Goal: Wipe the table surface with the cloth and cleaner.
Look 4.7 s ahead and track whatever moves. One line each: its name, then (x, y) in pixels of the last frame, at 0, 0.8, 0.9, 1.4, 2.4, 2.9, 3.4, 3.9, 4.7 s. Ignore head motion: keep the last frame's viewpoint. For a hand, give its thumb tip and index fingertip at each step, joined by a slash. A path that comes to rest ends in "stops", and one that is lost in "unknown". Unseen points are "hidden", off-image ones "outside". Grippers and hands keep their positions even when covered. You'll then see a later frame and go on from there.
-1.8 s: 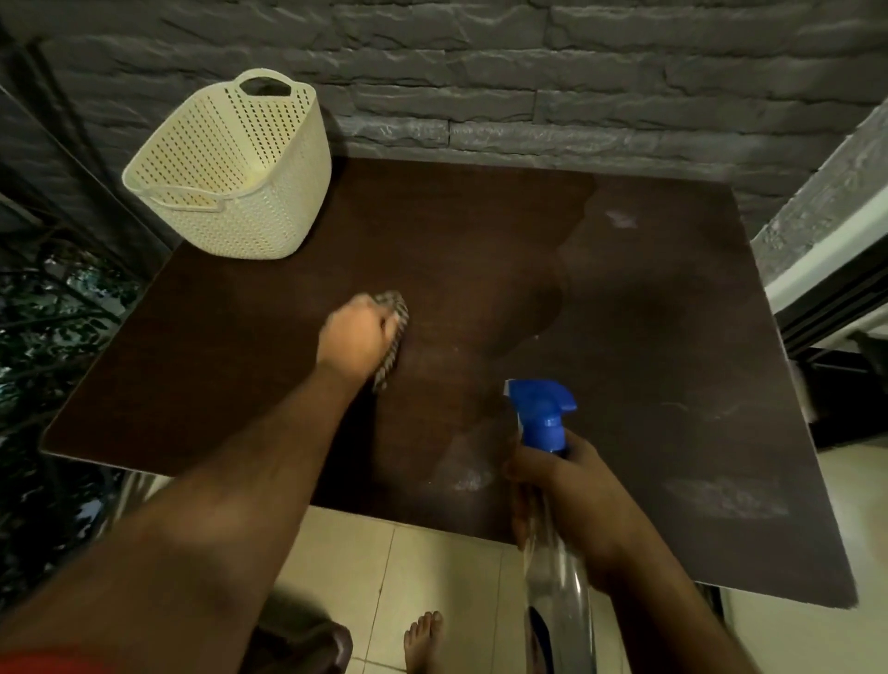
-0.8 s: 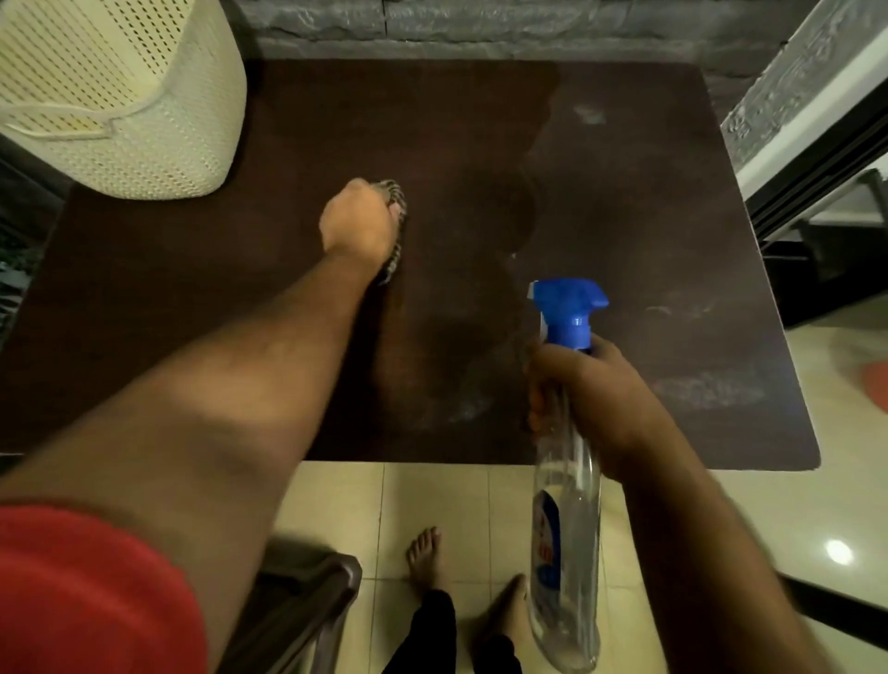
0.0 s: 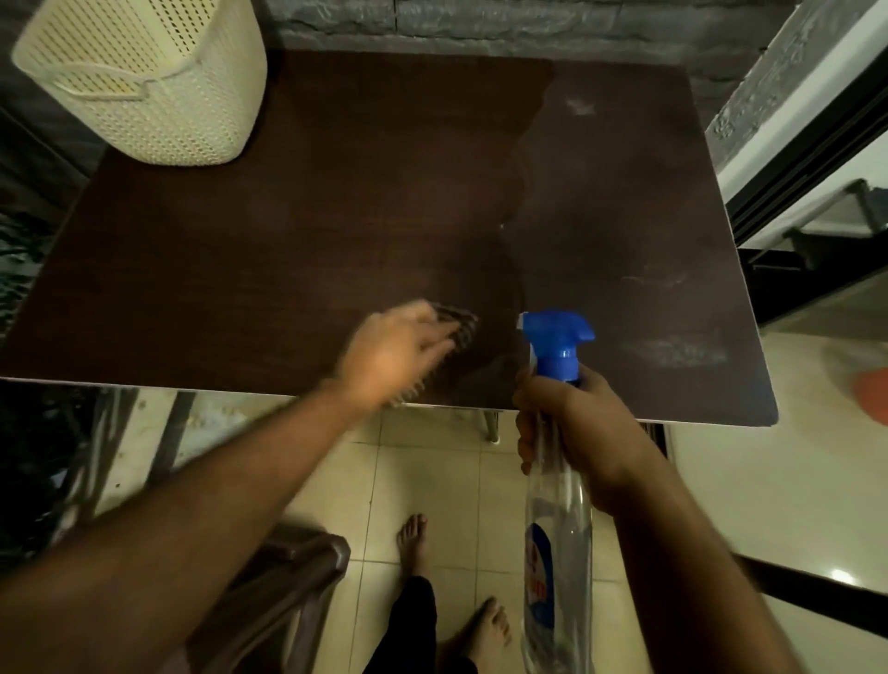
checkered cloth: (450, 338) (321, 290) (418, 345) (488, 333) (496, 133) (519, 73) (521, 71) (540, 76) (618, 107)
clear spray bottle with blue trigger: (558, 500) (517, 545) (507, 545) (607, 533) (579, 206) (606, 108) (682, 110) (694, 115) (737, 115)
left hand: (434, 321)/(436, 305) (337, 291)/(334, 277) (419, 352)/(422, 332) (483, 347)/(483, 326) (503, 109)/(498, 112) (521, 55)/(515, 67) (522, 55)/(516, 64) (540, 54)/(527, 58) (618, 94)/(602, 106)
right hand: (513, 399)/(519, 385) (462, 437)/(465, 416) (453, 435)/(455, 416) (567, 423)/(570, 408) (550, 150)/(556, 147) (579, 66)/(583, 73) (672, 52)/(671, 69) (669, 80)/(662, 93) (708, 90)/(701, 86)

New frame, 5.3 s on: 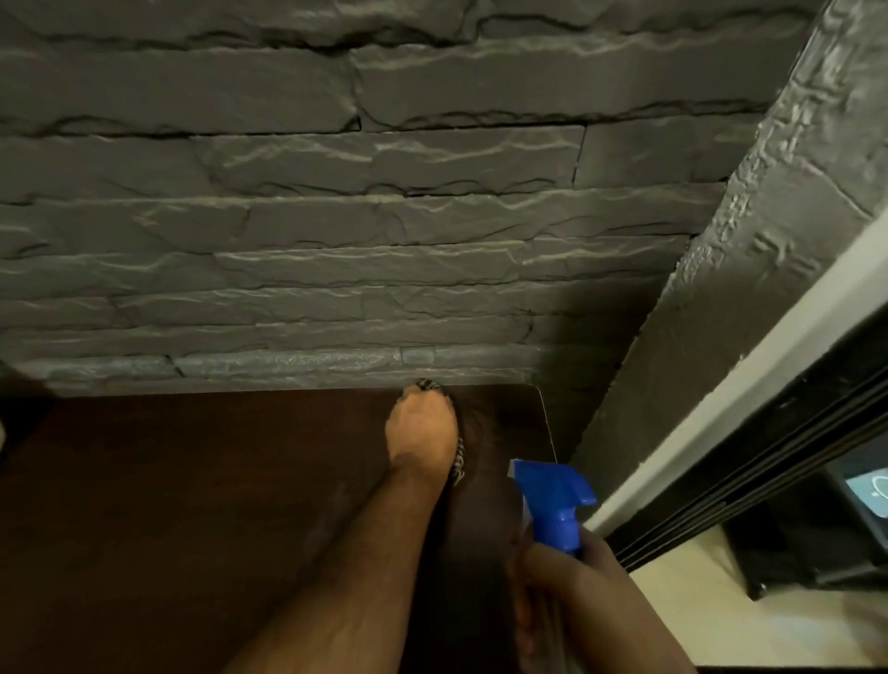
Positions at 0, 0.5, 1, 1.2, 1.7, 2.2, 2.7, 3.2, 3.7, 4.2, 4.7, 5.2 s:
checkered cloth: (457, 438) (541, 457) (535, 415) (510, 425) (495, 446) (500, 428) (423, 442) (406, 597) (372, 665) outside outside outside
clear spray bottle with blue trigger: (552, 618) (633, 636) (637, 663) outside outside outside outside outside outside outside outside hidden
left hand: (437, 395)/(430, 405) (539, 395)/(534, 404) (543, 397)/(533, 394) (514, 409)/(510, 401) (504, 427)/(503, 415) (510, 417)/(509, 408) (430, 460)/(435, 446) (384, 614)/(403, 591) (330, 648)/(353, 622) outside outside outside
right hand: (506, 580)/(511, 538) (589, 587)/(607, 557) (588, 601)/(603, 571) (567, 608)/(594, 581) (594, 666)/(610, 642) outside outside outside outside outside outside outside

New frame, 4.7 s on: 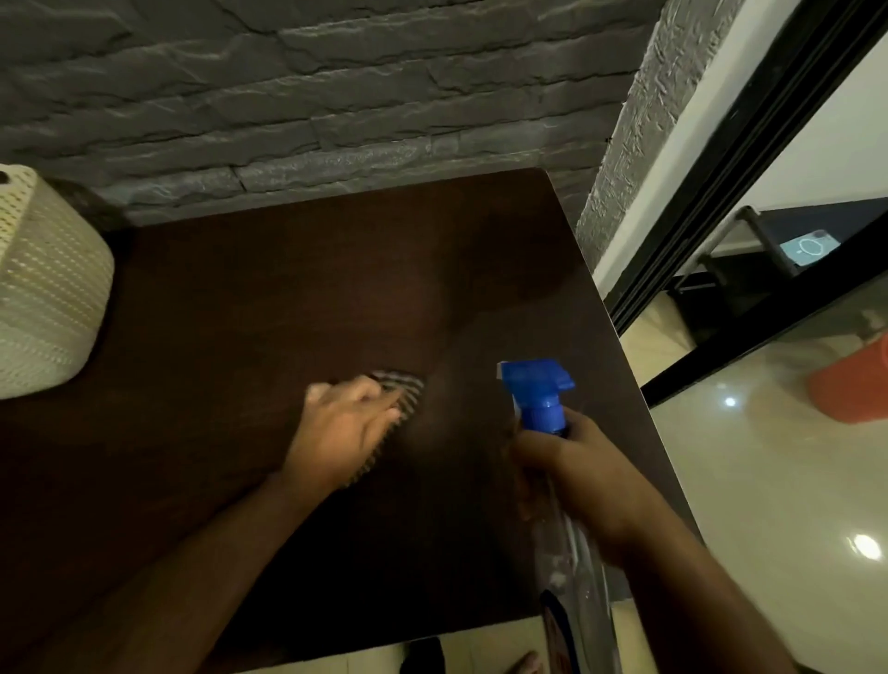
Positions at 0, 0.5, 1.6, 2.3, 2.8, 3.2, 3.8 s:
checkered cloth: (395, 400) (380, 430) (350, 423) (532, 575) (411, 430) (400, 335) (415, 288)
clear spray bottle with blue trigger: (566, 542) (604, 630) outside outside outside (626, 562) (699, 528)
left hand: (379, 391)/(380, 381) (377, 441)/(376, 428) (354, 434)/(350, 421) (539, 599)/(529, 570) (406, 415)/(397, 407) (397, 321)/(391, 318) (414, 276)/(404, 273)
right hand: (502, 461)/(507, 445) (534, 529)/(531, 502) outside/(542, 658) outside outside/(634, 652) (553, 472)/(546, 452) (646, 442)/(649, 427)

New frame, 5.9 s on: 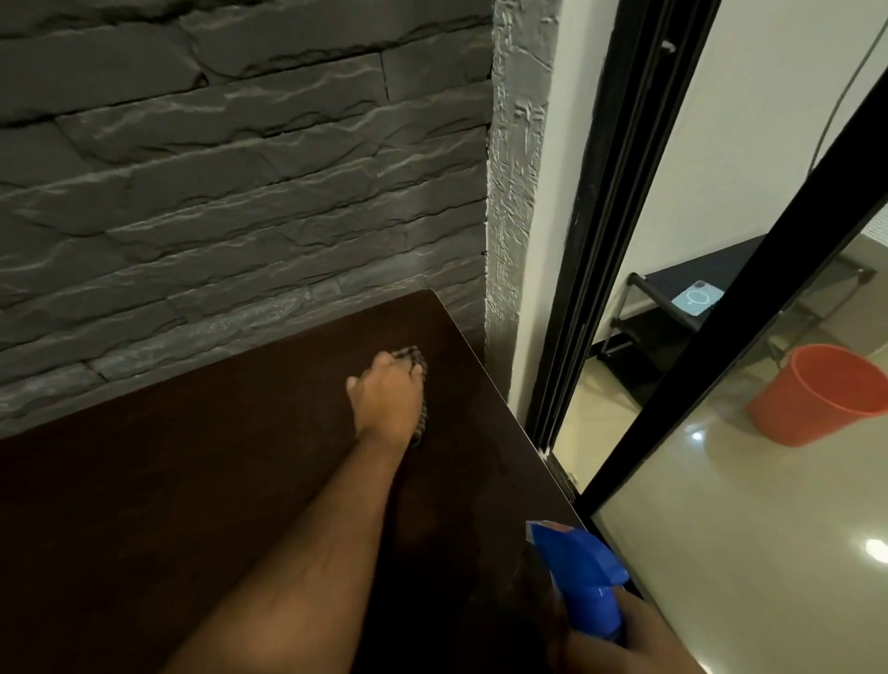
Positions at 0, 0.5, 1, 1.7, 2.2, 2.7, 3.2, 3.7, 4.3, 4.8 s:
checkered cloth: hidden hidden (449, 393) (602, 589) (611, 567) (620, 540) (508, 566) (441, 670) outside outside

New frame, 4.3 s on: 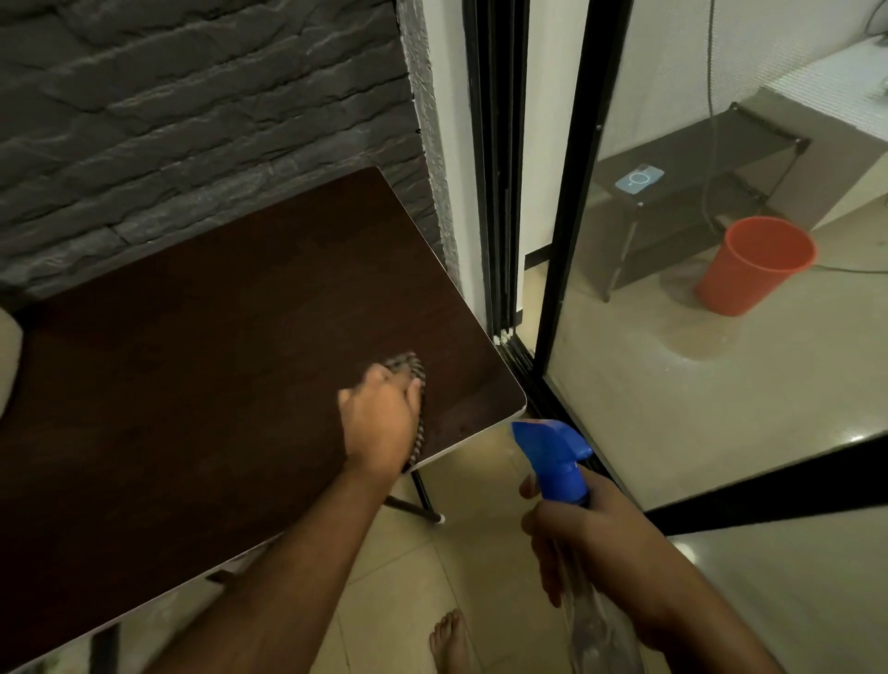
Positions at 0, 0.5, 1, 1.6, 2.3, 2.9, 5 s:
checkered cloth: (413, 386) (488, 375) (517, 388) (381, 434) outside outside outside
clear spray bottle with blue trigger: (580, 577) (599, 581) (612, 571) (545, 524) (96, 393) outside outside
left hand: (423, 388)/(417, 378) (487, 368)/(481, 362) (517, 364)/(512, 354) (394, 401)/(400, 394) outside outside outside
right hand: (517, 529)/(516, 496) (549, 538)/(540, 500) (560, 535)/(551, 495) (459, 442)/(463, 401) outside outside outside

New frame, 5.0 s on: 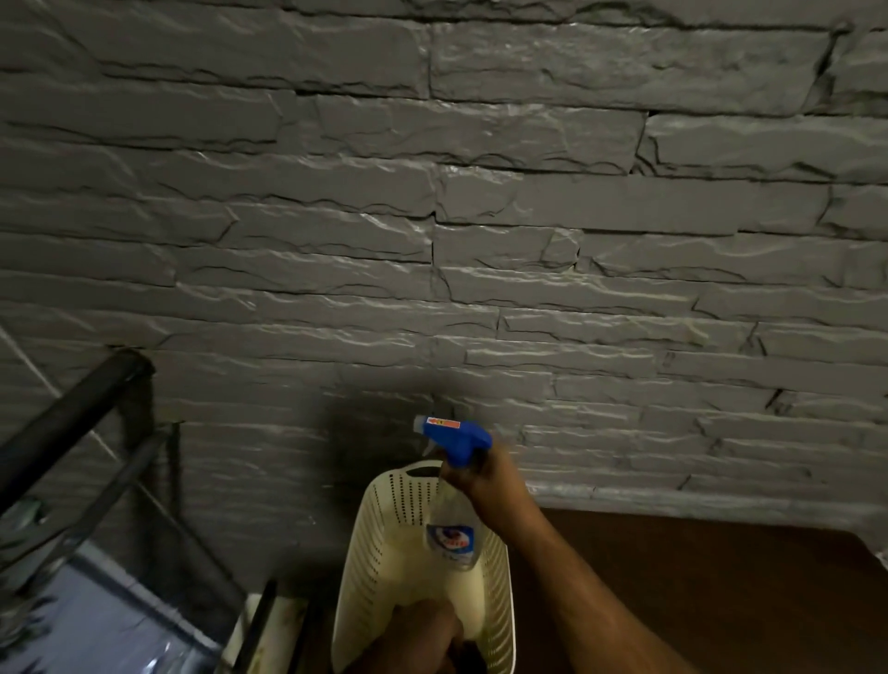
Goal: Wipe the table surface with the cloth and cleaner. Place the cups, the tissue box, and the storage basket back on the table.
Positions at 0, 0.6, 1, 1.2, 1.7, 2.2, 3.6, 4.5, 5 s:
checkered cloth: (469, 656) (447, 664) (433, 670) (433, 670) (433, 670) (433, 670) hidden hidden hidden
clear spray bottle with blue trigger: (454, 500) (440, 507) (439, 512) (440, 512) (442, 513) (442, 513) hidden hidden hidden
left hand: (455, 651)/(452, 635) (443, 592)/(439, 574) (438, 610)/(442, 582) (442, 600)/(445, 571) (440, 587)/(438, 566) outside/(419, 662) unknown
right hand: (445, 473)/(446, 448) (438, 487)/(436, 465) (437, 492)/(437, 470) (440, 500)/(440, 473) (451, 510)/(458, 466) (470, 618)/(473, 558) unknown

